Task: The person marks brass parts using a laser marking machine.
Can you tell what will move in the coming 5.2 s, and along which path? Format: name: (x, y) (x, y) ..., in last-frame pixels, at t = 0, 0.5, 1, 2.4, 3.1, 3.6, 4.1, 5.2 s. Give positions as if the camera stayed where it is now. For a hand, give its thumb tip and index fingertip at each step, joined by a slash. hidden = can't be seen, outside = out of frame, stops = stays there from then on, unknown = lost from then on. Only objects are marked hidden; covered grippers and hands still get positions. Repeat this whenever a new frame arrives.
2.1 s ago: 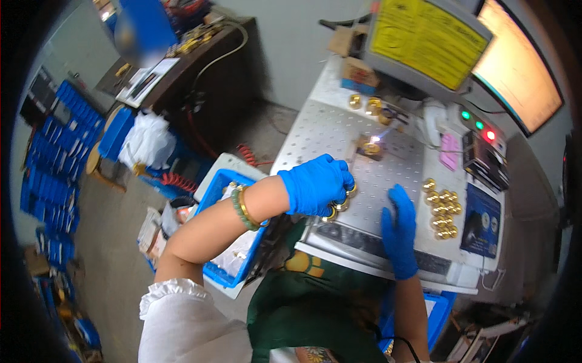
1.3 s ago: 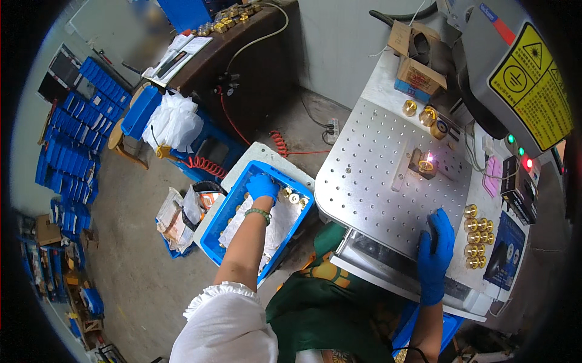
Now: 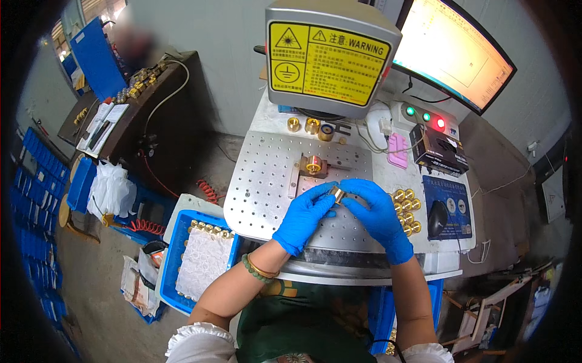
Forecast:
round brass fitting: (314, 165) (306, 159) (303, 197) (309, 211) stops
round brass fitting: (337, 195) (322, 163) (313, 166) (313, 166) (313, 166) (313, 166) (314, 164) (290, 209)
round brass fitting: hidden hidden hidden (329, 194) (317, 190) (329, 167) (329, 161) (313, 167)
left hand: (334, 198)/(336, 186) (308, 170)/(300, 150) (307, 205)/(302, 192) (315, 218)/(315, 201) (322, 201)/(318, 178) (305, 177)/(298, 154) (320, 175)/(312, 149) (298, 216)/(292, 198)
right hand: (344, 205)/(342, 191) (328, 169)/(329, 157) (324, 175)/(322, 155) (335, 198)/(328, 191) (327, 195)/(324, 182) (334, 177)/(335, 161) (334, 168)/(335, 155) (352, 198)/(351, 181)

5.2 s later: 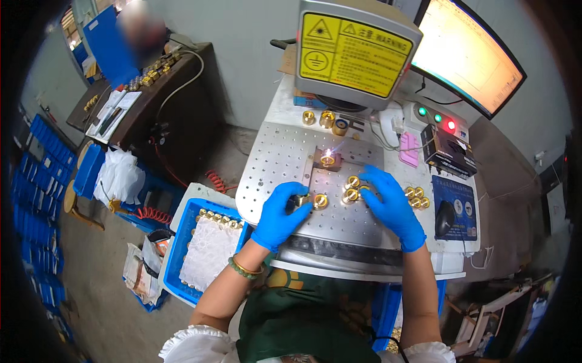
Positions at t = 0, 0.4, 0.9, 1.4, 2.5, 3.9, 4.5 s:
round brass fitting: (320, 201) (320, 201) (320, 201) (320, 201) (320, 201) (324, 201) (217, 235)
round brass fitting: (302, 201) (307, 202) hidden hidden (307, 205) (312, 213) hidden
round brass fitting: (327, 159) (327, 159) (327, 159) (327, 159) (328, 159) (300, 221) hidden
round brass fitting: (351, 194) (348, 198) (339, 191) (345, 164) (344, 157) (328, 159) (328, 159)
left hand: (310, 208)/(305, 189) (310, 213)/(312, 189) (338, 197)/(335, 170) (323, 174)/(321, 155) (336, 171)/(332, 137) (310, 213)/(318, 205) (219, 237)/(213, 234)
right hand: (364, 192)/(363, 175) (351, 206)/(351, 196) (346, 204)/(343, 185) (352, 175)/(351, 156) (351, 163)/(352, 151) (348, 217)/(349, 198) (358, 218)/(356, 198)

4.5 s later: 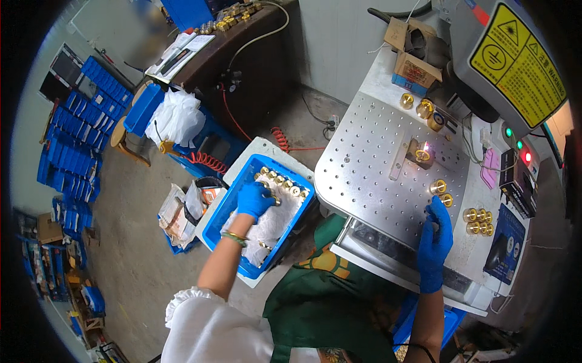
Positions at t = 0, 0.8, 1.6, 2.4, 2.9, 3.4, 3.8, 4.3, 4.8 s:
round brass fitting: (423, 155) (423, 155) (423, 155) (398, 173) (409, 195) stops
round brass fitting: (445, 200) (445, 200) (427, 178) (420, 151) stops
round brass fitting: (438, 187) (438, 187) hidden hidden (440, 201) (430, 189) (430, 174) (440, 162) (437, 162)
left hand: (276, 201)/(270, 197) (292, 194)/(284, 193) (425, 182)/(425, 164) (398, 186)/(396, 166) (407, 204)/(417, 182) (432, 207)/(437, 172) (426, 176)/(426, 162) (407, 158)/(402, 134) (408, 167)/(411, 129)
right hand: (429, 224)/(435, 204) (441, 216)/(448, 200) (431, 194)/(437, 174) (423, 156)/(425, 143) (439, 208)/(444, 200) (432, 201)/(432, 183) (431, 189)/(438, 168) (442, 172)/(446, 158) (438, 173)/(443, 157)

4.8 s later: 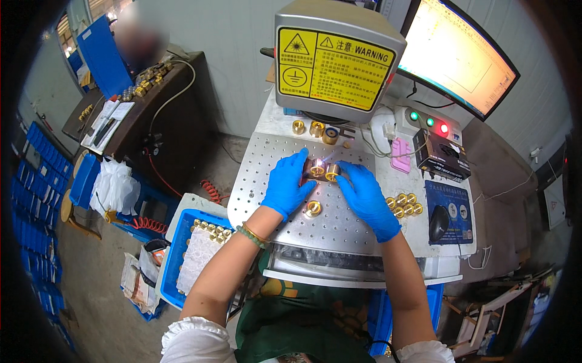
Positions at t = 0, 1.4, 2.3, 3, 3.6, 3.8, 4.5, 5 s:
round brass fitting: (316, 170) (298, 208) stops
round brass fitting: (332, 172) (317, 168) (317, 168) (317, 168) (317, 168) (317, 168) (308, 159) (288, 217)
round brass fitting: hidden hidden (386, 202) (333, 197) (324, 181) (331, 171) (328, 165) (318, 169)
left hand: (314, 184)/(305, 151) (302, 215)/(301, 196) (307, 219)/(308, 194) (307, 213)/(303, 187) (326, 188)/(323, 174) (317, 181)/(309, 160) (315, 173)/(309, 153) (291, 227)/(292, 200)
right hand: (339, 180)/(341, 165) (337, 179)/(337, 160) (389, 208)/(385, 201) (340, 203)/(336, 196) (332, 193)/(331, 173) (337, 181)/(338, 166) (335, 169)/(335, 160) (331, 181)/(332, 162)

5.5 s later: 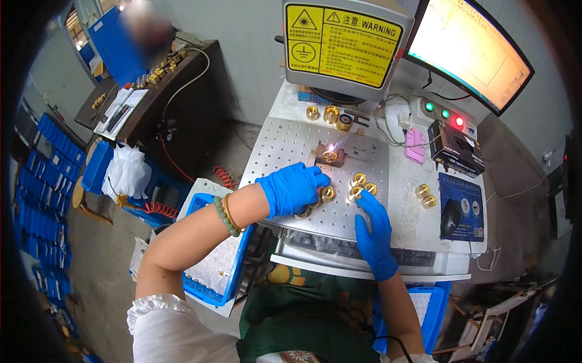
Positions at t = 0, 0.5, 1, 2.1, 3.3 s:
round brass fitting: (326, 193) (254, 186) (211, 209) hidden hidden
round brass fitting: (315, 200) (254, 205) hidden hidden hidden
round brass fitting: (302, 211) (254, 223) hidden hidden hidden
round brass fitting: (330, 154) (330, 154) (330, 154) (330, 154) (323, 196)
round brass fitting: (356, 193) (356, 193) (356, 193) (343, 202) (331, 154)
left hand: (308, 203)/(315, 198) (246, 221)/(248, 206) (216, 219)/(210, 218) (331, 206)/(337, 182) (327, 202)/(324, 188)
right hand: (358, 217)/(359, 199) (367, 218)/(369, 201) (371, 219)/(369, 203) (347, 208)/(346, 192) (348, 159)/(350, 145)

